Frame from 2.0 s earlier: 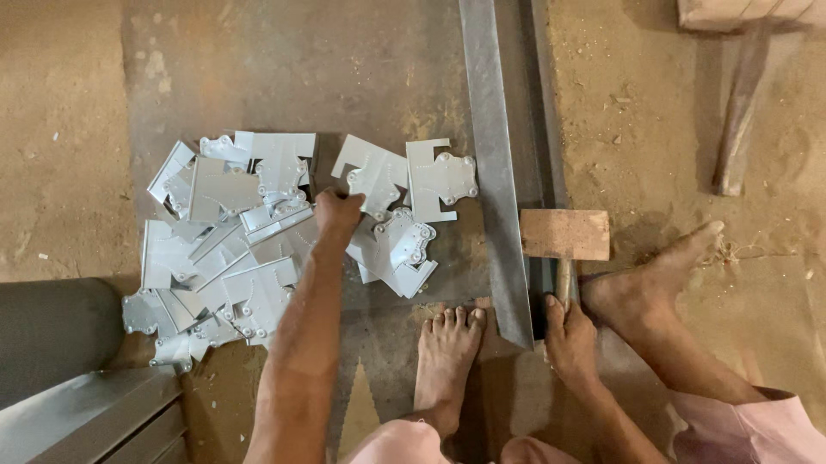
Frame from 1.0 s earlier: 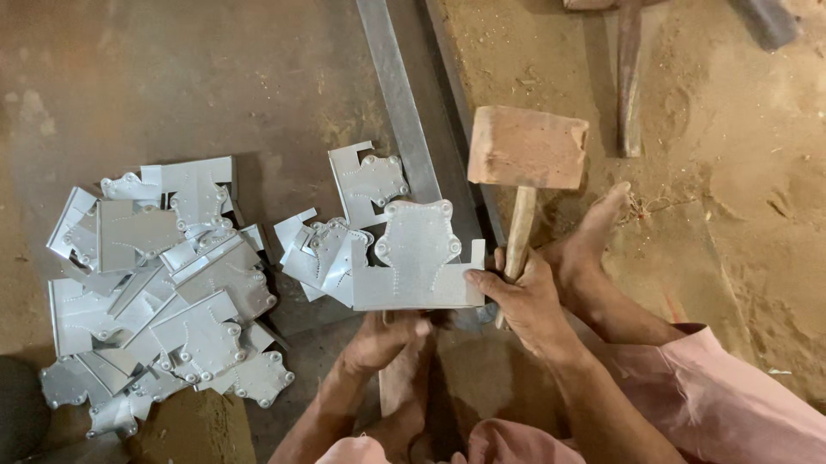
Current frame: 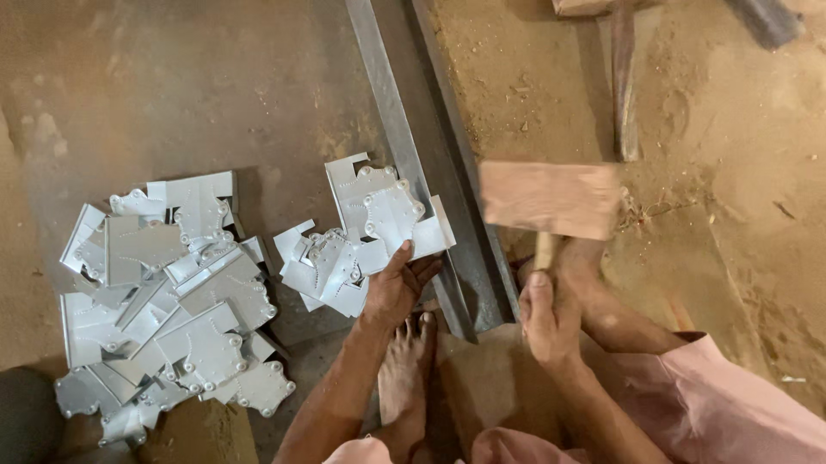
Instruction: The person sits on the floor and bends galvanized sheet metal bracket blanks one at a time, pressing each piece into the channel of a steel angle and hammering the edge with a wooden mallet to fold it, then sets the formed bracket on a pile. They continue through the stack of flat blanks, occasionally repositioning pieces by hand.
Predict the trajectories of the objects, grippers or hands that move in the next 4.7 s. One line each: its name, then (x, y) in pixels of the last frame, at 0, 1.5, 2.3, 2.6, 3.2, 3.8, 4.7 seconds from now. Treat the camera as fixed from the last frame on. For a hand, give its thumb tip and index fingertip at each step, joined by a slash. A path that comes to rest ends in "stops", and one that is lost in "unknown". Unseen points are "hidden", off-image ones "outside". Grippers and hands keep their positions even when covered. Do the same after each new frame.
small wooden mallet: (549, 200) (630, 205) (519, 210) (495, 224) (496, 223) (494, 223) (507, 179)
galvanized bracket blank: (403, 229) (415, 263) (414, 264) (262, 280) (224, 356) stops
galvanized bracket blank: (332, 268) (332, 268) (332, 268) (332, 268) (332, 268) (325, 271) (413, 282)
left hand: (405, 244)/(414, 233) (419, 234)/(422, 213) (412, 237)/(415, 216) (249, 250)/(245, 227) (310, 294)/(269, 281) (306, 281)/(282, 276) (423, 314)/(441, 297)
right hand: (539, 280)/(522, 291) (577, 293)/(561, 301) (528, 267)/(517, 297) (509, 283)/(515, 305) (510, 283)/(519, 302) (508, 284)/(511, 309) (477, 293)/(496, 287)

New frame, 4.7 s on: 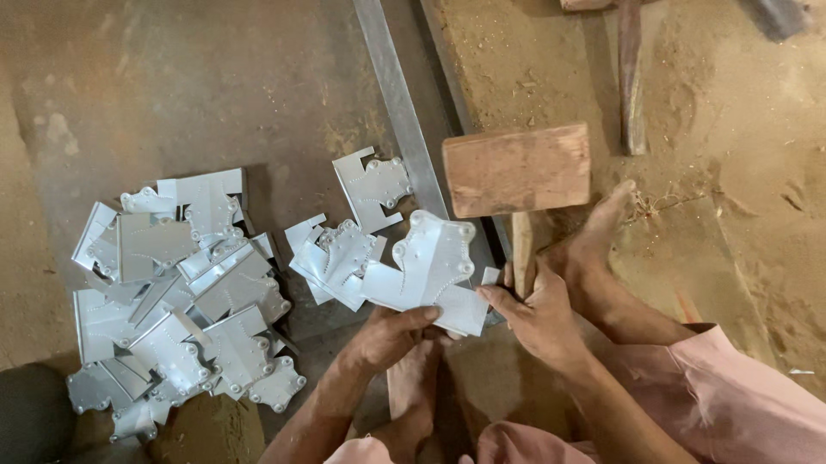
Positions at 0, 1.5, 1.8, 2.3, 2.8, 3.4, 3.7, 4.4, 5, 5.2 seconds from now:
small wooden mallet: (518, 171) (513, 208) (660, 254) (536, 194) (652, 180) (497, 220) (498, 228) stops
galvanized bracket blank: (426, 273) (409, 214) (424, 247) (428, 254) (427, 258) (394, 274) (321, 283) (146, 303) stops
galvanized bracket blank: (341, 262) (341, 262) (341, 262) (341, 262) (341, 262) (341, 262) (341, 262) (311, 242) (356, 260) (348, 220)
left hand: (437, 305)/(453, 288) (412, 240)/(419, 224) (407, 231)/(409, 216) (434, 226)/(432, 205) (440, 227)/(435, 208) (388, 242)/(381, 224) (233, 280)/(194, 254) (295, 263)/(297, 258) (359, 262)/(350, 254) (377, 243)/(381, 244)
right hand: (489, 284)/(508, 278) (525, 274)/(525, 297) (584, 271)/(577, 258) (553, 288)/(554, 282) (573, 263)/(552, 279) (518, 278)/(515, 310) (505, 288)/(506, 321) stops

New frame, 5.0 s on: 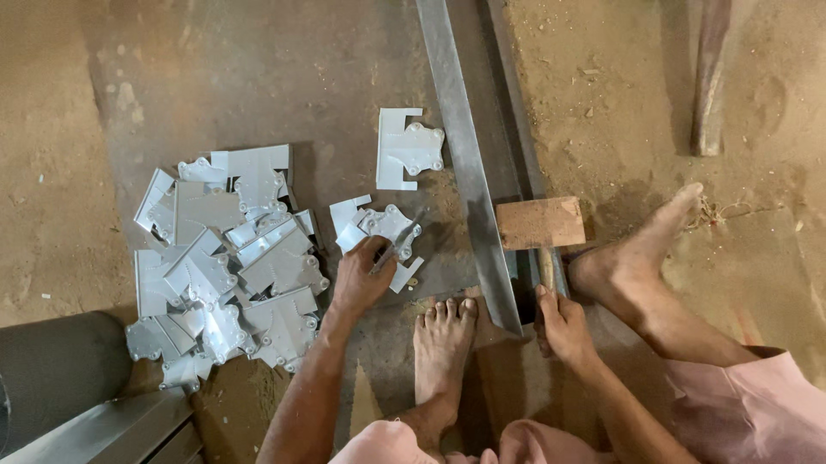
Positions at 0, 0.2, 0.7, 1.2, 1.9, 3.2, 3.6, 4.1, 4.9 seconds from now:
small wooden mallet: (541, 223) (541, 224) (706, 195) (711, 195) (556, 210) (665, 202) (550, 217) (549, 215) (589, 198)
galvanized bracket blank: (395, 245) (390, 203) (451, 204) (454, 203) (451, 201) (465, 246) (286, 281) (249, 300) (249, 300)
galvanized bracket blank: (379, 246) (379, 246) (379, 246) (379, 246) (379, 246) (379, 246) (379, 246) (383, 243) (449, 208)
left hand: (397, 246)/(389, 238) (416, 229)/(420, 230) (453, 219)/(460, 207) (458, 219)/(465, 210) (446, 220)/(453, 201) (466, 218)/(465, 204) (317, 247)/(304, 223) (378, 258)/(409, 237) (446, 219)/(448, 208)
right hand: (542, 287)/(542, 318) (544, 290)/(543, 317) (645, 300)/(636, 307) (614, 273)/(593, 289) (560, 273)/(559, 304) (605, 260)/(580, 287) (564, 280)/(562, 313) (562, 278)/(560, 311) (590, 288)/(588, 290)

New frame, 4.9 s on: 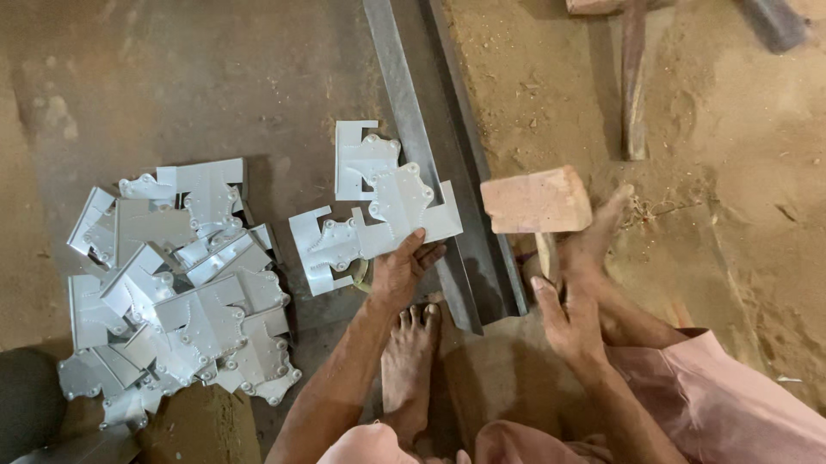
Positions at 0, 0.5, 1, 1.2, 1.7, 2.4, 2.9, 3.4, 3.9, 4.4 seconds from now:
small wooden mallet: (536, 202) (530, 191) (583, 195) (576, 195) (558, 198) (628, 219) (513, 224) (503, 228) (508, 218) (523, 160)
galvanized bracket blank: (407, 215) (407, 218) (410, 217) (408, 214) (429, 258) (429, 260) (395, 274) (225, 311) stops
galvanized bracket blank: (328, 249) (328, 249) (328, 249) (328, 249) (328, 249) (328, 249) (328, 249) (322, 243) (280, 211) (431, 257)
left hand: (405, 227)/(407, 217) (420, 235)/(420, 221) (417, 229)/(421, 250) (413, 229)/(419, 222) (428, 237)/(424, 218) (439, 231)/(435, 208) (396, 245)/(395, 222) (310, 283)/(322, 250) (269, 236)/(268, 230) (396, 285)/(416, 252)
right hand: (541, 285)/(539, 287) (533, 275)/(522, 291) (552, 255)/(535, 283) (546, 258)/(532, 292) (561, 270)/(549, 291) (564, 282)/(541, 303) (523, 283)/(522, 316) (517, 285)/(512, 315) (503, 293)/(509, 311) (476, 277)/(484, 273)

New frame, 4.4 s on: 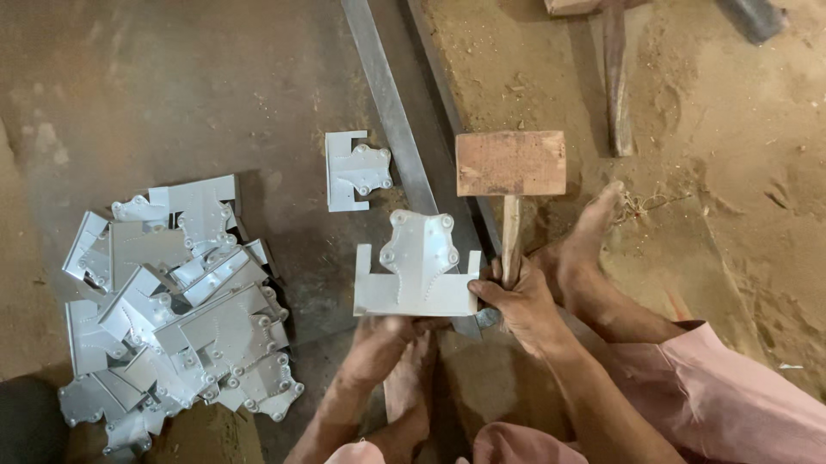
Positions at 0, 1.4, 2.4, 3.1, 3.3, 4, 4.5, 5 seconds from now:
small wooden mallet: (510, 164) (494, 211) (532, 200) (498, 218) (493, 217) (530, 235) (512, 223) (698, 212)
galvanized bracket blank: (417, 271) (399, 220) (419, 260) (364, 302) (245, 308) (254, 332) stops
galvanized bracket blank: (356, 170) (356, 170) (356, 170) (356, 170) (356, 170) (360, 169) (393, 204) (398, 212)
left hand: (391, 294)/(410, 260) (410, 230)/(413, 217) (428, 230)/(425, 209) (366, 266)/(365, 245) (273, 273)/(258, 250) (370, 171)/(318, 157) (384, 202)/(388, 194) (399, 222)/(410, 213)
right hand: (471, 281)/(479, 277) (524, 265)/(513, 296) (536, 276)/(527, 298) (512, 278)/(512, 309) (510, 283)/(507, 309) (496, 298)/(501, 294) (521, 295)/(517, 313) (592, 296)/(575, 291)

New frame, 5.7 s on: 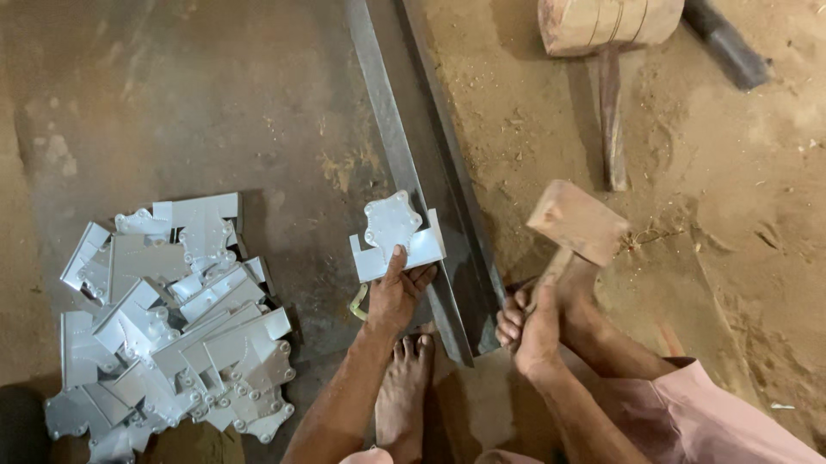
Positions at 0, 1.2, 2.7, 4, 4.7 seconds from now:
small wooden mallet: (578, 223) (621, 233) (634, 245) stops
galvanized bracket blank: (396, 238) (413, 280) (445, 298) (447, 296) (319, 213)
small brass angle plate: (357, 303) (357, 303) (357, 303) (359, 294) (357, 324)
left hand: (390, 240)/(401, 233) (422, 251)/(420, 227) (438, 312)/(417, 277) (374, 300)/(356, 284) (357, 317)/(357, 311)
right hand: (550, 280)/(528, 307) (563, 294)/(533, 312) (446, 259)/(456, 239) (455, 299)/(478, 266) (368, 258)/(377, 228)

